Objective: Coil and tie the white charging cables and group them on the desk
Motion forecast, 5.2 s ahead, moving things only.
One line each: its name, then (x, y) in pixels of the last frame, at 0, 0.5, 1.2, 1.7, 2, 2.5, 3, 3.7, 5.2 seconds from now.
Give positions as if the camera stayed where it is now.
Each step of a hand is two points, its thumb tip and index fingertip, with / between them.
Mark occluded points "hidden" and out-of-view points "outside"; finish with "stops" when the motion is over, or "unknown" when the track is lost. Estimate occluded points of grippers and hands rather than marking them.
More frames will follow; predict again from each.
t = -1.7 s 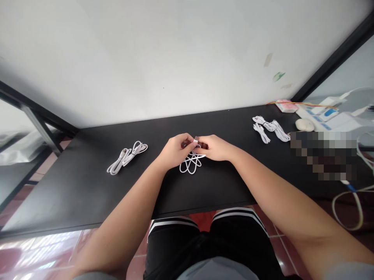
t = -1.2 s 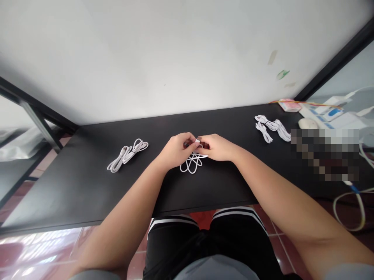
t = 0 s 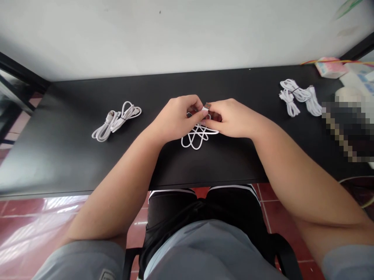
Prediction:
white charging cable: (199, 132) (199, 133) (198, 134) (198, 138) (195, 131) (198, 118) (209, 115) (187, 112) (196, 108)
left hand: (206, 113)/(203, 116) (207, 113)/(202, 116) (209, 119)/(202, 119) (206, 120)/(202, 123) (207, 105)/(200, 113) (193, 85)/(190, 99) (162, 61)/(172, 85) (150, 64)/(162, 84) (144, 59)/(152, 86)
right hand: (203, 125)/(207, 123) (201, 127)/(208, 123) (203, 129)/(208, 124) (200, 131)/(209, 128) (202, 118)/(206, 119) (208, 94)/(209, 101) (208, 101)/(209, 99) (199, 130)/(200, 125) (216, 122)/(216, 123)

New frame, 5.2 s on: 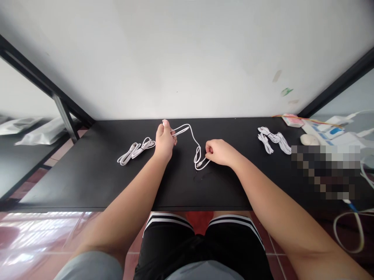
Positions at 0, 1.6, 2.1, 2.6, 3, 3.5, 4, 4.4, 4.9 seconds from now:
white charging cable: (195, 145) (192, 138) (198, 130) (206, 133) (199, 130) (193, 123) (192, 130) (192, 129) (189, 144)
left hand: (166, 118)/(168, 130) (172, 122)/(172, 125) (161, 116)/(170, 124) (169, 119)/(175, 132) (171, 118)/(174, 135) (129, 114)/(147, 128) (122, 107)/(127, 125) (107, 113)/(124, 127) (175, 118)/(183, 122)
right hand: (211, 155)/(210, 155) (220, 147)/(215, 142) (237, 107)/(234, 104) unknown

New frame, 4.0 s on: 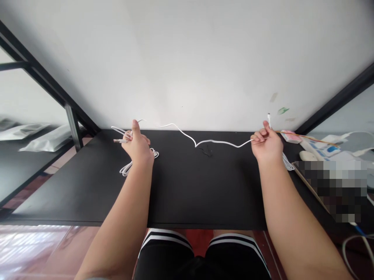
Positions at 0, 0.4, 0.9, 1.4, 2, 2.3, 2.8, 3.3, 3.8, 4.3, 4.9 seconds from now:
white charging cable: (196, 144) (196, 143) (193, 157) (193, 155) (193, 157) (195, 155) (192, 155) (193, 156) (198, 155) (194, 158) (191, 157)
left hand: (132, 121)/(134, 137) (117, 126)/(132, 139) (181, 132)/(187, 136) (189, 139)/(200, 134) (176, 132)/(180, 146) (190, 138)/(191, 141) (178, 131)/(180, 146) (192, 138)/(193, 143) (189, 137)/(191, 136) (183, 145)/(182, 143) (189, 152)/(183, 145)
right hand: (266, 123)/(264, 126) (281, 131)/(282, 133) (224, 131)/(217, 139) (209, 142)/(203, 150) (219, 135)/(215, 141) (215, 138)/(210, 139) (214, 138)/(208, 140) (214, 138)/(208, 138) (222, 133)/(214, 136) (216, 137)/(210, 140) (208, 152)/(204, 151)

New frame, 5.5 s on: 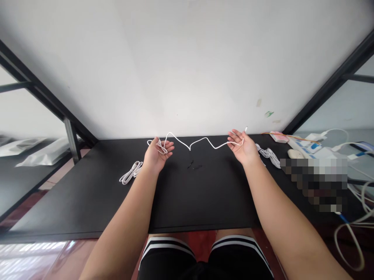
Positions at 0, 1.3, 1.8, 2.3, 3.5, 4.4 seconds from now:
white charging cable: (190, 145) (195, 151) (197, 152) (197, 151) (192, 148) (194, 153)
left hand: (158, 138)/(167, 142) (173, 140)/(177, 148) (183, 146)/(180, 150) (187, 150)/(181, 150) (180, 142)/(177, 140) (206, 164)/(196, 153)
right hand: (242, 132)/(234, 131) (218, 143)/(211, 143) (213, 145)/(206, 144) (211, 142)/(206, 139) (209, 143)/(210, 148) (204, 147)/(208, 156)

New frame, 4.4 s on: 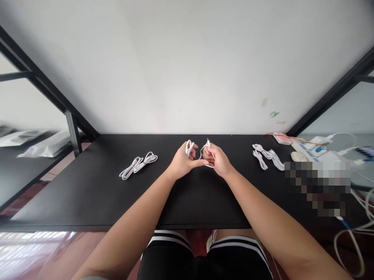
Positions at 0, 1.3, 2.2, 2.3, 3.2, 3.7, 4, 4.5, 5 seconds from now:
white charging cable: (196, 152) (188, 155) (202, 150) (201, 153) (182, 154) (179, 151) (197, 159) (186, 149) (173, 147)
left hand: (207, 163)/(197, 152) (188, 139)/(190, 151) (187, 161)/(183, 149) (183, 161)/(179, 152) (174, 138)/(171, 147) (191, 148)/(188, 142) (206, 167)/(196, 168) (202, 154)/(191, 151) (182, 137)/(182, 151)
right hand: (206, 146)/(210, 155) (219, 134)/(219, 146) (276, 125)/(262, 134) (281, 128)/(266, 133) (221, 137)/(216, 139) (217, 142)/(213, 149) (221, 136)/(213, 143) (197, 154)/(197, 162) (189, 167)/(190, 165)

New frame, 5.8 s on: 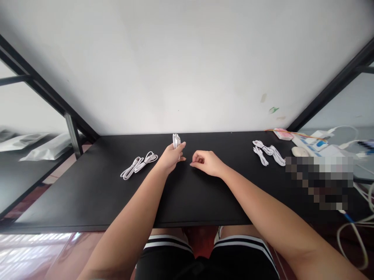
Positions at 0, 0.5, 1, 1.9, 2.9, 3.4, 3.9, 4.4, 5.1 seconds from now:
white charging cable: (176, 143) (188, 147) (196, 150) (195, 146) (198, 147) (198, 149) (197, 148) (194, 146) (195, 144)
left hand: (187, 141)/(182, 147) (193, 153)/(189, 157) (195, 154)/(194, 160) (195, 154)/(195, 154) (198, 150)/(197, 157) (197, 150)/(196, 157) (195, 149)/(195, 156) (195, 146)/(193, 156) (195, 144)/(194, 151)
right hand: (192, 165)/(195, 164) (201, 149)/(199, 152) (199, 153)/(195, 156) (197, 155)/(190, 152) (196, 153)/(194, 145) (197, 159)/(197, 137) (196, 156)/(198, 135) (197, 153)/(194, 153) (197, 150)/(197, 156)

